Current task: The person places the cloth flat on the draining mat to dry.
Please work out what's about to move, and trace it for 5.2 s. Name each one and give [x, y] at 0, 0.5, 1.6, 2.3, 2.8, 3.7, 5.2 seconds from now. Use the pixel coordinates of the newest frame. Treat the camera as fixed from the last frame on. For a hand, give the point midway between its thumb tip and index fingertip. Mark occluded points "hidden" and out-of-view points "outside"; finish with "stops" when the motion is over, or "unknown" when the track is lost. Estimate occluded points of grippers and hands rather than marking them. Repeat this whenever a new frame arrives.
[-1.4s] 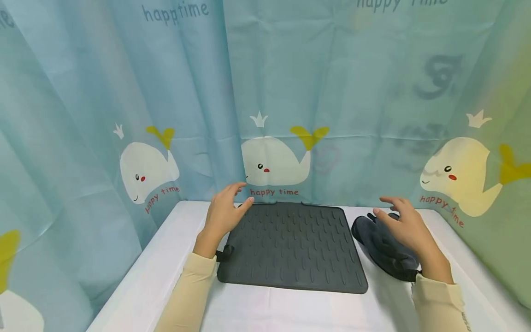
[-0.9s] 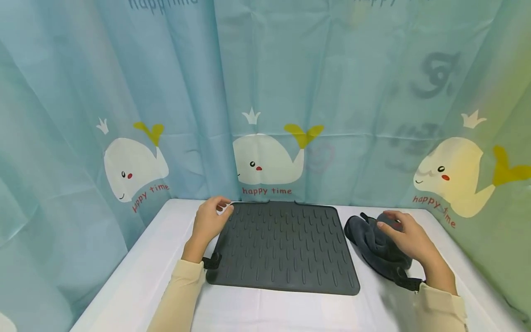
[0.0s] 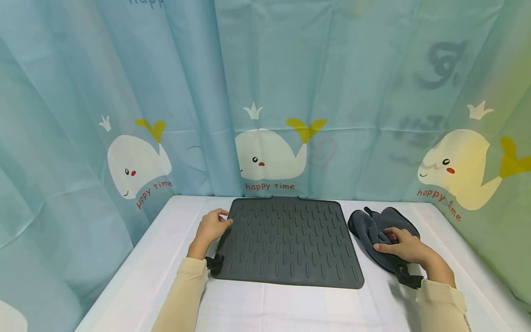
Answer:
dark blue-gray cloth: [382, 236] [381, 236] [379, 238] [379, 227] [374, 222] [359, 218] [330, 223]
left hand: [229, 217] [227, 222] [223, 227] stops
right hand: [381, 239] [383, 240] [393, 229] [396, 211] [395, 203] [376, 199] [347, 203]

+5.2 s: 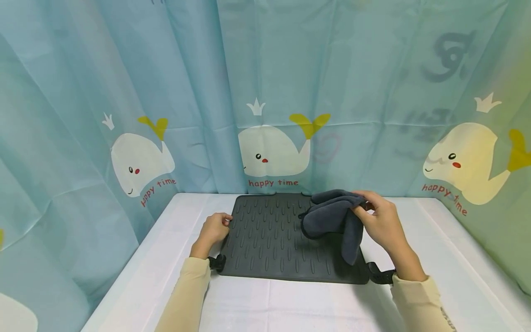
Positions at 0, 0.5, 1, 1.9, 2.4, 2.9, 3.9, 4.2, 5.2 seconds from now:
dark blue-gray cloth: [335, 219] [322, 223] [312, 231] [303, 223] [297, 221] [290, 219] stops
left hand: [228, 224] [227, 224] [227, 225] [227, 224] [228, 224] [227, 224] [228, 224] [232, 222] [258, 234]
right hand: [352, 199] [339, 202] [323, 208] [315, 202] [306, 197] [297, 195] [297, 209] [300, 211] [314, 260]

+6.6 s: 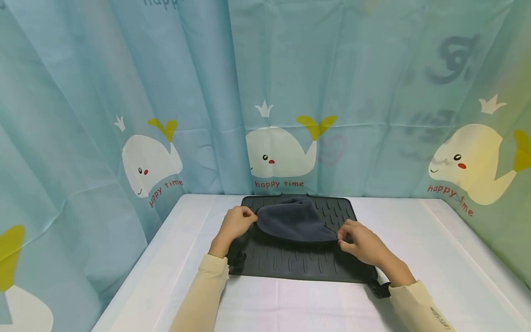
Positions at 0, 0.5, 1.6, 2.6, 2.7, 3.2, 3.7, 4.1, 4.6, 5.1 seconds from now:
dark blue-gray cloth: [295, 222] [294, 224] [292, 231] [294, 240] stops
left hand: [255, 219] [251, 226] [246, 239] [254, 234] [254, 234] [258, 234] [252, 235] [249, 237] [246, 240] [247, 235]
right hand: [340, 244] [340, 244] [339, 252] [340, 255] [342, 256] [343, 259] [348, 262] stops

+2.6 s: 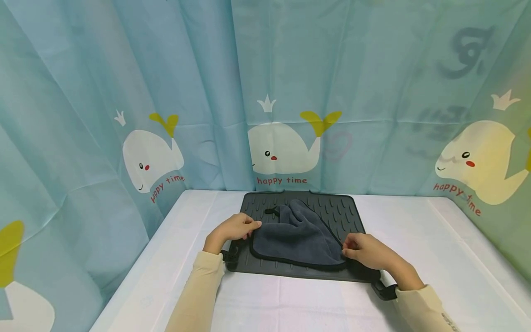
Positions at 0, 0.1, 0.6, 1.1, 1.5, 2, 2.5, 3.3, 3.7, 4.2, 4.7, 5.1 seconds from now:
left hand: [256, 231] [256, 232] [260, 232] [254, 233] [250, 234] [248, 237] [249, 232] [262, 219] [264, 220] [271, 211] [278, 209] [277, 213]
right hand: [343, 254] [345, 255] [346, 258] [351, 262] [354, 265] [355, 267] [355, 264] [348, 250] [340, 233] [324, 221] [318, 219] [319, 223]

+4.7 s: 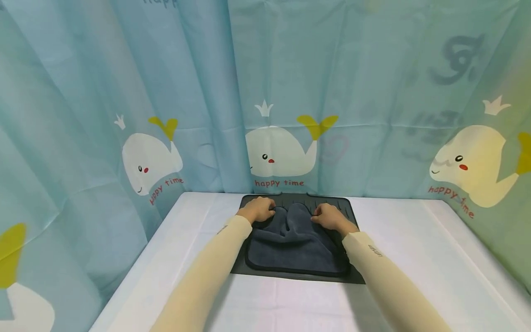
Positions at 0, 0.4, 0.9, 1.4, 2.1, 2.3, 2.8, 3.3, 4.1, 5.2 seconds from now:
left hand: [275, 211] [274, 214] [268, 213] [265, 201] [260, 197] [262, 203] [260, 196] [259, 206] [258, 210] [258, 242]
right hand: [314, 221] [315, 225] [323, 217] [337, 211] [337, 216] [338, 214] [342, 210] [340, 216] [342, 217] [343, 251]

